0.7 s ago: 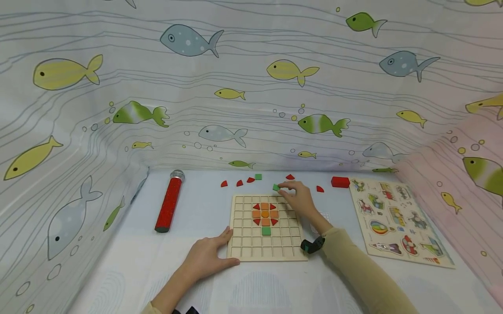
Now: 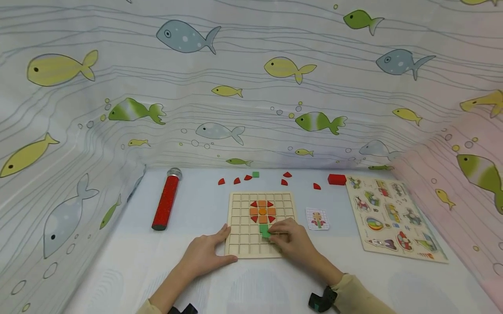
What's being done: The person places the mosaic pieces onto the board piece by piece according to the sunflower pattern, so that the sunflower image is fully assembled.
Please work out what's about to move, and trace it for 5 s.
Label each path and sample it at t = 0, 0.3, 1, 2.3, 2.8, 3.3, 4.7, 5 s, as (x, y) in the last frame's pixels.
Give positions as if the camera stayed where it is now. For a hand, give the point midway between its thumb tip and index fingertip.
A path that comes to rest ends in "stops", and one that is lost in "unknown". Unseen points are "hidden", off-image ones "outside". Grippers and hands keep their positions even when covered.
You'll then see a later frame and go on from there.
green square mosaic tile: (255, 174) (255, 174) (255, 174) (255, 174) (255, 174) (257, 175) (255, 184) (259, 206)
right hand: (264, 238) (262, 242) (262, 242) (261, 206) (255, 177) (256, 173) (251, 186) (255, 209)

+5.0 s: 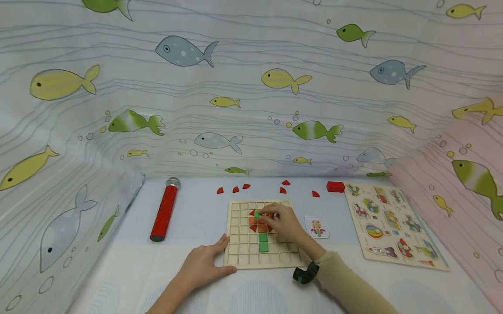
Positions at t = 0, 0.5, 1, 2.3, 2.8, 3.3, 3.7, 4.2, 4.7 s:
green square mosaic tile: (258, 215) (265, 245) (264, 257) stops
right hand: (254, 217) (263, 248) (262, 262) (261, 261) (275, 229) (286, 192) (280, 191) stops

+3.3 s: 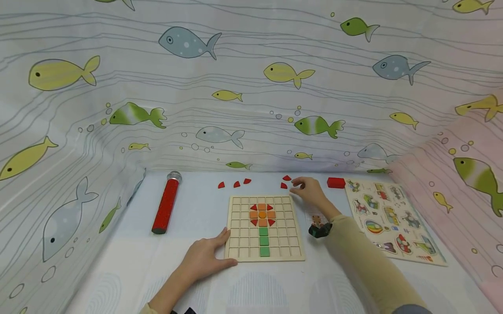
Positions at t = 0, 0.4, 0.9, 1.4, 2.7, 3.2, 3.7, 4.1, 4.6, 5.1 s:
red quarter-circle mosaic tile: (284, 186) (283, 185) (283, 185) (282, 186) (280, 204) (276, 232) stops
right hand: (286, 187) (280, 187) (279, 187) (278, 188) (277, 205) (272, 234) stops

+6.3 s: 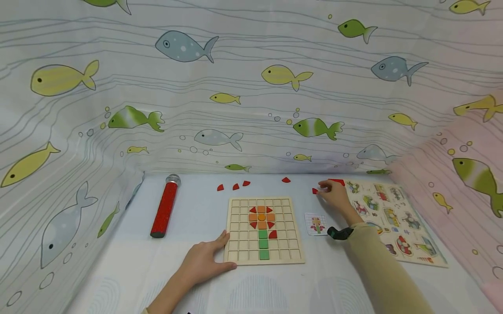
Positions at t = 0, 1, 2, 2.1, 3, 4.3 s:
red quarter-circle mosaic tile: (315, 191) (314, 191) (311, 190) (308, 192) (283, 233) (281, 233)
right hand: (314, 189) (311, 192) (307, 192) (303, 194) (276, 236) (275, 236)

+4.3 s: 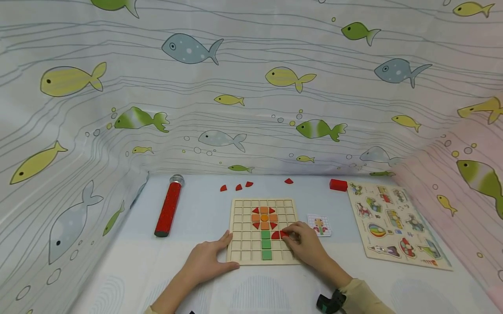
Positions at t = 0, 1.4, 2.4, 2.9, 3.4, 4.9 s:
red quarter-circle mosaic tile: (288, 181) (288, 181) (288, 181) (289, 180) (288, 180) (281, 232)
right hand: (278, 237) (277, 235) (291, 180) (287, 181) (285, 181) (277, 236)

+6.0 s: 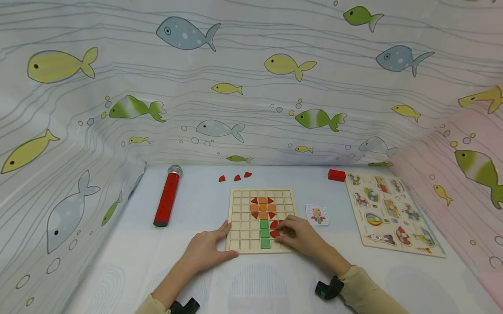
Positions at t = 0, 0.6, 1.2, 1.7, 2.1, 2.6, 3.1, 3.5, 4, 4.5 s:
red quarter-circle mosaic tile: (274, 234) (274, 232) (279, 231) (286, 231) (276, 234) stops
right hand: (270, 237) (269, 237) (274, 234) (280, 235) (271, 235) (270, 233) (269, 233) (270, 232) (270, 229) (281, 224)

